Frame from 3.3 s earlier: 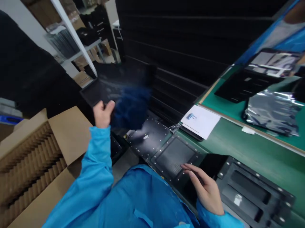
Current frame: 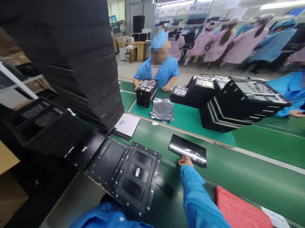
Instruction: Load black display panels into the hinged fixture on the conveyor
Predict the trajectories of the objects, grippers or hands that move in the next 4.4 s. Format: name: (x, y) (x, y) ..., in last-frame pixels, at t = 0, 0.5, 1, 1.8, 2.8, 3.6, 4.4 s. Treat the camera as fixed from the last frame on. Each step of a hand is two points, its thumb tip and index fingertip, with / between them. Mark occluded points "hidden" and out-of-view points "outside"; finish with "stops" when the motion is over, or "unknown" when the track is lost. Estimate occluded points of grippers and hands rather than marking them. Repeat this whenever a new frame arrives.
glossy black display panel: hidden (189, 154) (145, 179) (138, 172) (138, 175) stops

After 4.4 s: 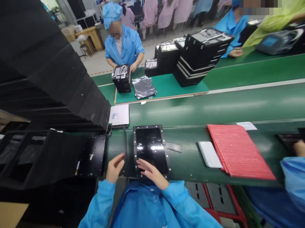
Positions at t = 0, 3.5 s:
black fixture cover plate with label: (92, 156) (137, 151)
left hand: (126, 161)/(127, 155) (137, 145)/(129, 139)
right hand: (144, 168)/(138, 160) (175, 156)/(175, 145)

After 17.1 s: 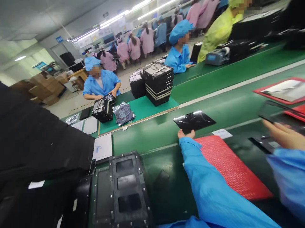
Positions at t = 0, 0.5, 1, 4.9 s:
glossy black display panel: (194, 122) (193, 121) (156, 167) (129, 186)
right hand: (190, 127)/(182, 127) (182, 123)/(184, 126) (174, 191)/(180, 199) outside/(129, 209)

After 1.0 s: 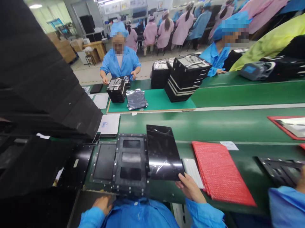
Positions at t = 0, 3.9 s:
glossy black display panel: (163, 153) (132, 161)
left hand: (111, 206)/(111, 198) (102, 163)/(102, 160)
right hand: (178, 175)/(179, 183) (129, 194)/(128, 177)

